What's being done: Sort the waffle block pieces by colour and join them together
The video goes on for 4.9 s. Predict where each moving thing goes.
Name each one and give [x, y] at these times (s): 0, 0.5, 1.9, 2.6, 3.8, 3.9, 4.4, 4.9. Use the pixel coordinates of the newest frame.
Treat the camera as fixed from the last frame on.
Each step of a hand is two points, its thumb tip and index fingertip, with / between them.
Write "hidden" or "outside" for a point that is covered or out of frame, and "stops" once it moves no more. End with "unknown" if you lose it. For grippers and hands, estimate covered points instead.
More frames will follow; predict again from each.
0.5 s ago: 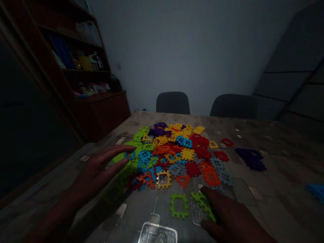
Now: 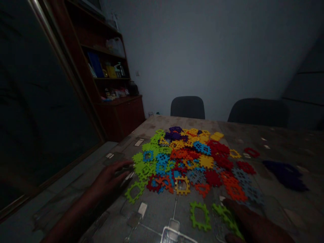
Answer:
left hand: [131, 170]/[134, 165] [147, 171]/[148, 167] [200, 234]/[205, 204] [200, 235]/[206, 201] [191, 238]/[206, 198] [191, 237]/[206, 199] [199, 242]/[208, 199] [192, 237]/[204, 199]

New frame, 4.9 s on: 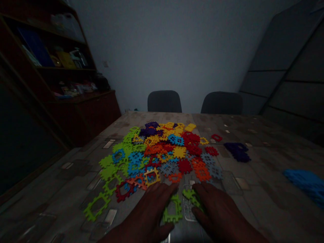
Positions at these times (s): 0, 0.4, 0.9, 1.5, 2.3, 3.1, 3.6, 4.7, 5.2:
green square waffle frame: [172, 209] [170, 211] [207, 199] [248, 185] [250, 184] [249, 182] [249, 183] [251, 182] [248, 183]
green triangular waffle piece: [192, 198] [192, 198] [239, 178] [260, 180] [261, 181] [260, 183] [261, 182] [264, 183] [259, 180]
right hand: [198, 210]/[190, 189] [199, 209]/[191, 189] [242, 187]/[241, 181] [263, 188]/[259, 179] [263, 187]/[258, 178] [272, 187]/[252, 174] [268, 179]/[255, 170] [271, 182]/[263, 172] [265, 179]/[259, 168]

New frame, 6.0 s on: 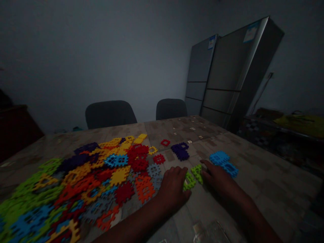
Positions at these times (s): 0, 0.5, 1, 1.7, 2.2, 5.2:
left hand: [189, 193]/[188, 170] [187, 193]/[187, 170] [187, 193]/[187, 171] [200, 194]/[198, 180] [188, 191]/[189, 176] unknown
right hand: [201, 171]/[198, 162] [206, 176]/[191, 164] [205, 178]/[193, 169] [204, 172]/[198, 160] [203, 172]/[197, 161] [203, 167]/[196, 167]

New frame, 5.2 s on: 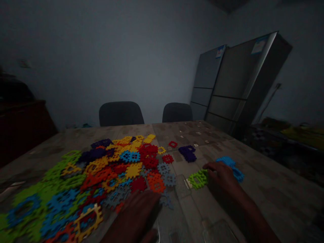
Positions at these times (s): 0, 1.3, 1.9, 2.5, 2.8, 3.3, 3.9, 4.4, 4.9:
right hand: [211, 169]/[203, 168] [208, 173]/[200, 166] [207, 173]/[200, 166] [206, 173]/[200, 167] [206, 173]/[199, 166] [204, 189]/[191, 167] [201, 188]/[190, 166] [203, 188]/[189, 166] [204, 189]/[191, 166]

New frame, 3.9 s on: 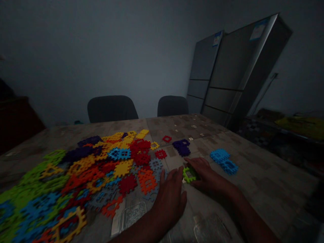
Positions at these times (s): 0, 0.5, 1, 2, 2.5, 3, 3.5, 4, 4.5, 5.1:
small green waffle frame: hidden hidden hidden hidden hidden outside outside outside [103, 235] [110, 231]
left hand: [179, 194]/[183, 169] [179, 196]/[183, 171] [177, 198]/[182, 174] [104, 227]/[111, 199] outside/[20, 190] outside outside outside [0, 221]/[15, 206] outside
right hand: [194, 182]/[183, 160] [196, 183]/[182, 161] [197, 183]/[184, 160] [185, 182]/[177, 162] [176, 187]/[171, 174] outside outside unknown

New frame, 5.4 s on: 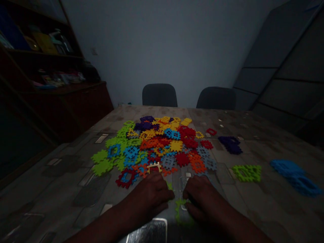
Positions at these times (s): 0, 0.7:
small green waffle frame: [170, 188] [170, 195]
left hand: [170, 202]/[173, 201] [161, 203]/[172, 190]

